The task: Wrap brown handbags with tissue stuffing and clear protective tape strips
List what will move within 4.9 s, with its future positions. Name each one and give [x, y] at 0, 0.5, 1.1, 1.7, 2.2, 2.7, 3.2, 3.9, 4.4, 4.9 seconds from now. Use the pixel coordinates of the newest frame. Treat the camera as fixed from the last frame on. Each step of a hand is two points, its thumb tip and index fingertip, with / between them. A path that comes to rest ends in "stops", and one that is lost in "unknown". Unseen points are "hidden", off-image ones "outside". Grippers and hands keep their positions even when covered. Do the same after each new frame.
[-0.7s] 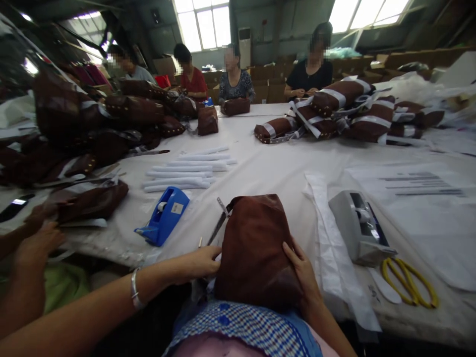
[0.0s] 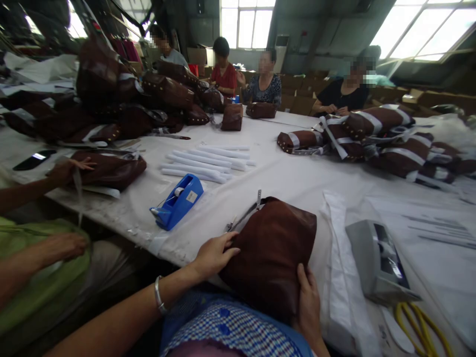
brown leather handbag: [269, 256] [248, 240] [248, 238] [263, 235] [267, 251] [270, 262] [261, 271] [254, 269] [257, 265] [259, 259]
left hand: [240, 250]/[239, 234] [231, 209]/[231, 213] [242, 208]/[238, 218] [246, 229]/[244, 222] [262, 250]/[280, 241] [285, 259]/[292, 247] [253, 244]/[261, 244] [239, 246]/[247, 243] stops
right hand: [301, 264]/[301, 260] [284, 254]/[281, 249] [272, 201]/[273, 200] [310, 222]/[321, 203] [310, 255]/[325, 236] [309, 268]/[330, 252] [300, 271]/[315, 258] [273, 268]/[267, 253] [261, 228]/[255, 196] [256, 251]/[256, 233]

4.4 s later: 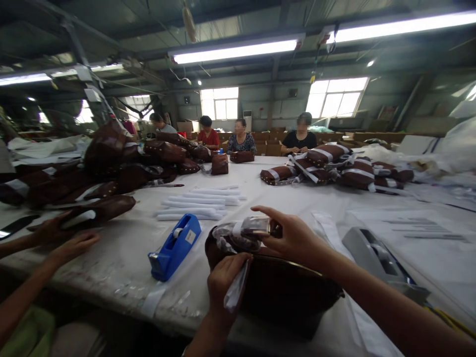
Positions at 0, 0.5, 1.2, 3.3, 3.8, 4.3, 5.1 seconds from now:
brown leather handbag: [268, 278] [269, 275] [268, 277] [266, 254] stops
left hand: [246, 262]/[251, 256] [246, 265]/[252, 260] [240, 259]/[246, 256] [232, 247]/[225, 230] [259, 272]/[264, 249] [259, 284]/[269, 263] [243, 276]/[266, 269]
right hand: [263, 237]/[252, 211] [265, 268]/[260, 252] [255, 260]/[247, 253] [277, 282]/[272, 249] [272, 279]/[266, 248] [292, 288]/[278, 271] [300, 279]/[284, 274]

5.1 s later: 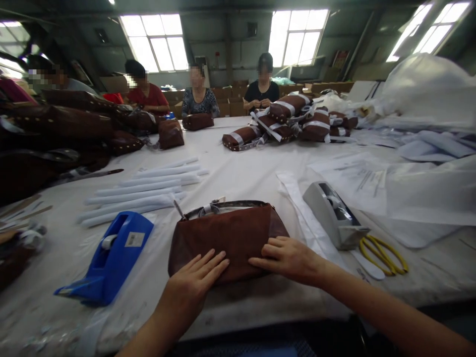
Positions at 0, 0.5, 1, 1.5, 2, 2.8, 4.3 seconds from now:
left hand: [202, 274]/[229, 256] [236, 269]/[251, 256] [236, 269]/[251, 257] [222, 267]/[234, 248] [217, 252]/[220, 234] [243, 263]/[244, 242] [230, 270]/[242, 250]
right hand: [265, 256]/[249, 256] [265, 262]/[253, 260] [254, 232]/[247, 214] [241, 242]/[235, 222] [242, 245]/[234, 227] [243, 232]/[241, 208] [243, 243]/[239, 221]

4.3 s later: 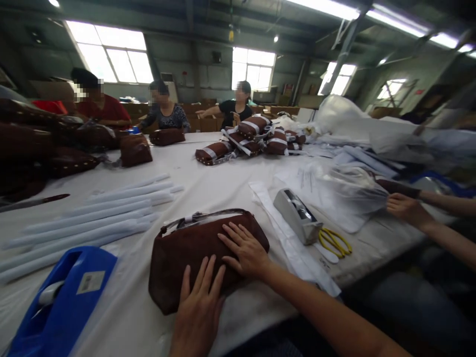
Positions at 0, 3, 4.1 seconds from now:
brown leather handbag: [207, 258] [209, 240] [209, 240]
left hand: [215, 290]/[225, 265] outside/[64, 354] unknown
right hand: [226, 257]/[219, 236] [204, 236]/[193, 225] [202, 237]/[194, 227]

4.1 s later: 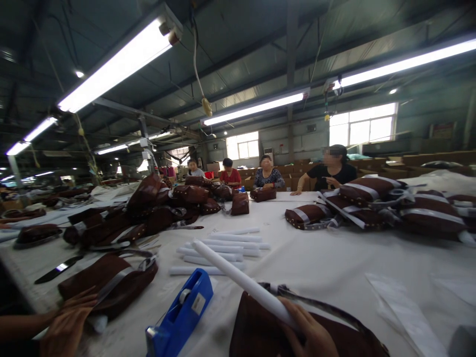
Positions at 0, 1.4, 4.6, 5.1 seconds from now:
brown leather handbag: [297, 332] outside hidden hidden
white tissue paper roll: [249, 286] outside hidden hidden
left hand: [72, 329]/[94, 309] outside unknown

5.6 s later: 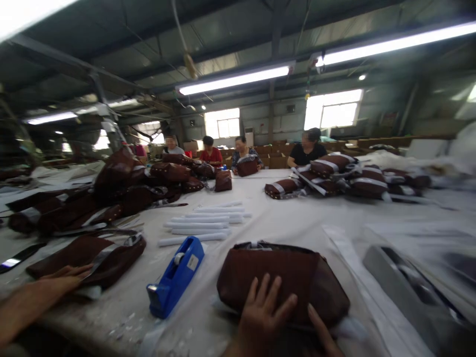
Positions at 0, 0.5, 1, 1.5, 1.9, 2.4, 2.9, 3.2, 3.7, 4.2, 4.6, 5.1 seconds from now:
brown leather handbag: [281, 285] [268, 271] [268, 272] [265, 269] [264, 263] [262, 255] [266, 260] [271, 277] [272, 289] [271, 289] [272, 288] [271, 282]
white tissue paper roll: hidden [290, 289] [291, 290] [290, 288] [288, 275] [283, 266] [291, 274] hidden hidden hidden hidden hidden
translucent white protective strip: hidden [380, 311] [380, 314] [380, 308] [356, 311] [323, 329] [309, 339] [302, 340] [295, 279] [291, 248] [295, 247] [304, 269]
left hand: [282, 307]/[297, 298] [259, 291]/[281, 272] [261, 294]/[282, 272] [262, 291]/[281, 268] [259, 284]/[277, 259] [259, 275]/[269, 250] [263, 278]/[279, 259] [285, 309]/[298, 295] [298, 329]/[307, 314] [298, 332]/[306, 314] [297, 330]/[307, 313] [291, 319]/[305, 306]
right hand: [300, 314]/[294, 292] outside/[392, 337] [430, 355]/[423, 356] [417, 343]/[416, 351] [361, 349]/[352, 349] [301, 317]/[312, 290] [291, 304]/[287, 295] [330, 306]/[319, 297] [288, 253]/[278, 254] [294, 252]/[289, 252] [295, 240]/[296, 238] [319, 285]/[313, 285]

